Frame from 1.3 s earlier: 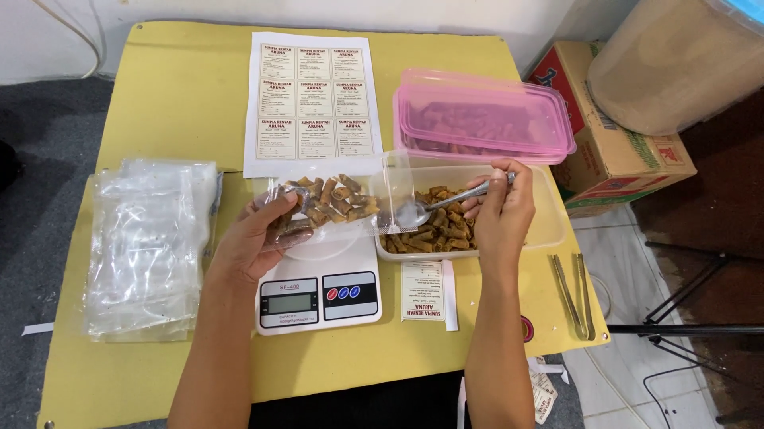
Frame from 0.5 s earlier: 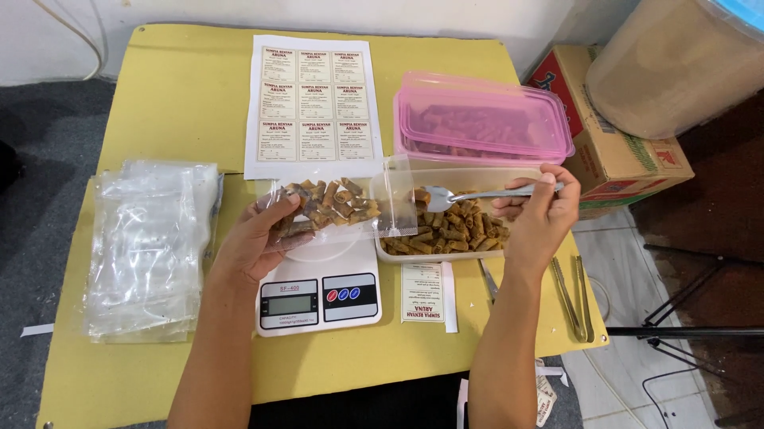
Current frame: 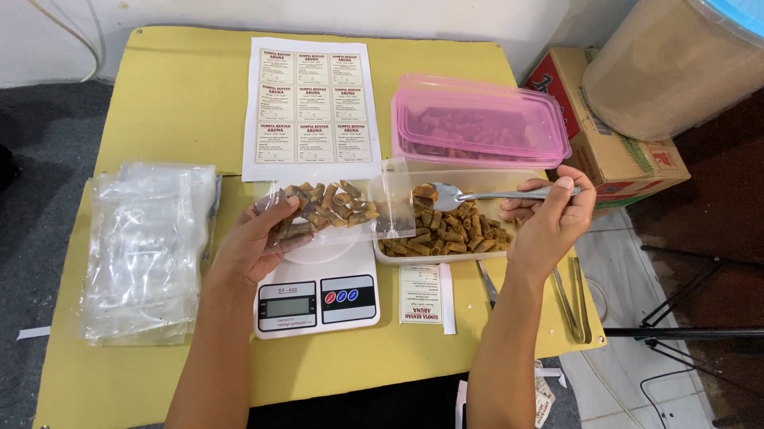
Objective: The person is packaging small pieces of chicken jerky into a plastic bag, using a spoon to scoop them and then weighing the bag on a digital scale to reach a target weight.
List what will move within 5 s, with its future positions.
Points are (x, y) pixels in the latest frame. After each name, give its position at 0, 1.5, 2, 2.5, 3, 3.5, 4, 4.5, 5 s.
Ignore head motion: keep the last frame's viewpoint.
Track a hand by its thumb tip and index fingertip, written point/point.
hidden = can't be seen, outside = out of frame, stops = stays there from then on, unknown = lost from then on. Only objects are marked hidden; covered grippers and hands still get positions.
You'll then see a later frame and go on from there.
metal spoon: (501, 194) (464, 199) (471, 195) (493, 199) (445, 207) (451, 196) (442, 202) (480, 195) (483, 194)
right hand: (574, 183)/(566, 172) (536, 186)/(530, 171) (543, 187)/(537, 172) (562, 190)/(561, 174) (473, 185)/(472, 172) (495, 183)/(488, 173) (488, 185)/(479, 176) (537, 183)/(533, 172) (544, 182)/(540, 173)

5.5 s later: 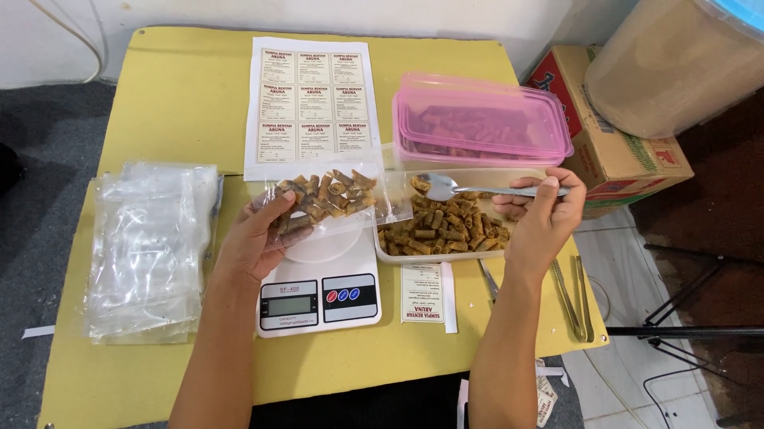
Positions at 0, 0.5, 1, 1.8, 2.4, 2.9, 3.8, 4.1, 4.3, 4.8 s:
metal spoon: (492, 189) (458, 193) (480, 191) (467, 197) (462, 194) (478, 190) (430, 225) (426, 236) stops
right hand: (559, 181)/(555, 173) (528, 182)/(522, 171) (557, 192)/(555, 180) (546, 195)/(544, 182) (532, 195)/(528, 180) (558, 198)/(554, 183) (440, 229)/(439, 224) (438, 250)/(436, 237) (441, 252)/(440, 238) (443, 259)/(440, 254)

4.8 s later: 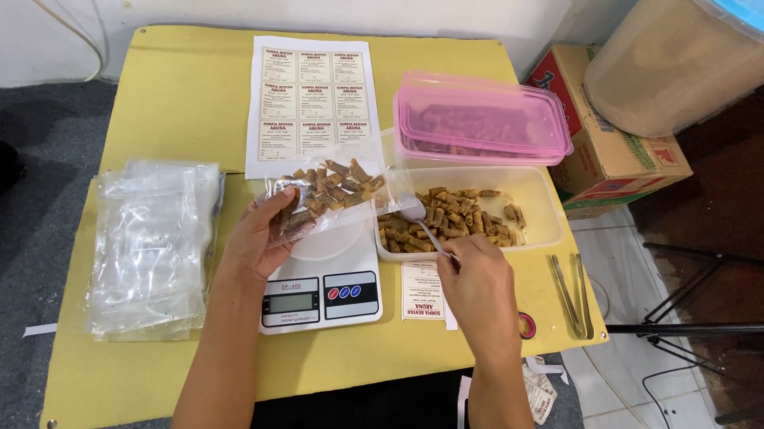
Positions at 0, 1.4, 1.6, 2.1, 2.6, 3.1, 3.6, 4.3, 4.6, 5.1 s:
clear plastic bag of jerky pieces: (339, 191) (335, 161) (348, 175) (318, 195) (311, 199) (285, 199) (274, 193) (266, 188) (268, 188) (271, 192)
left hand: (294, 190)/(291, 193) (291, 204)/(301, 169) (260, 207)/(305, 177) (284, 193)/(298, 178) (281, 194)/(288, 171) (262, 195)/(266, 173) (249, 193)/(250, 172) (239, 190)/(240, 171) (240, 190)/(241, 173) (247, 191)/(246, 170)
right hand: (445, 256)/(441, 251) (389, 171)/(371, 165) (402, 170)/(387, 172) (365, 181)/(353, 176) (353, 168)/(342, 168) (335, 198)/(327, 181) (352, 291)/(335, 294) (366, 294)/(333, 289) (356, 279)/(335, 266) (329, 234)/(321, 215)

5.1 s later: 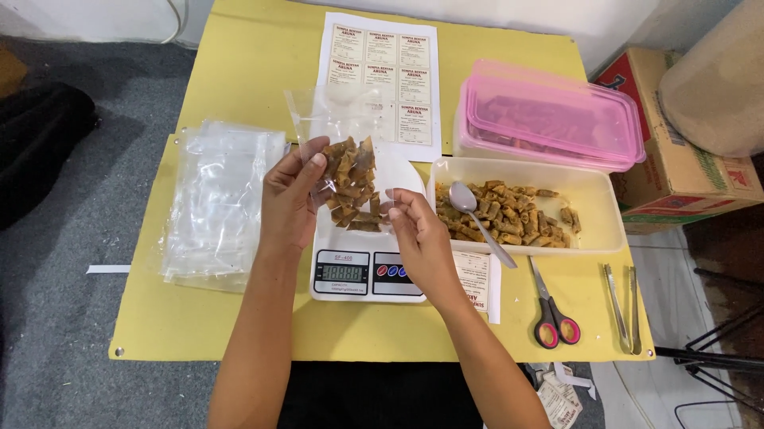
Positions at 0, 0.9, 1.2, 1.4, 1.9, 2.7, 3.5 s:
clear plastic bag of jerky pieces: (347, 163) (369, 170) (367, 173) (367, 175) (367, 176) stops
left hand: (324, 160)/(323, 140) (334, 173)/(330, 149) (332, 174)/(330, 154) (334, 175)/(331, 155) (337, 177)/(332, 160) (341, 178)/(335, 163) (332, 162)/(327, 153)
right hand: (395, 211)/(388, 192) (408, 215)/(406, 205) (406, 218)/(397, 209) (404, 221)/(397, 211) (402, 222)/(396, 213) (402, 221)/(396, 217) (400, 225)/(391, 220)

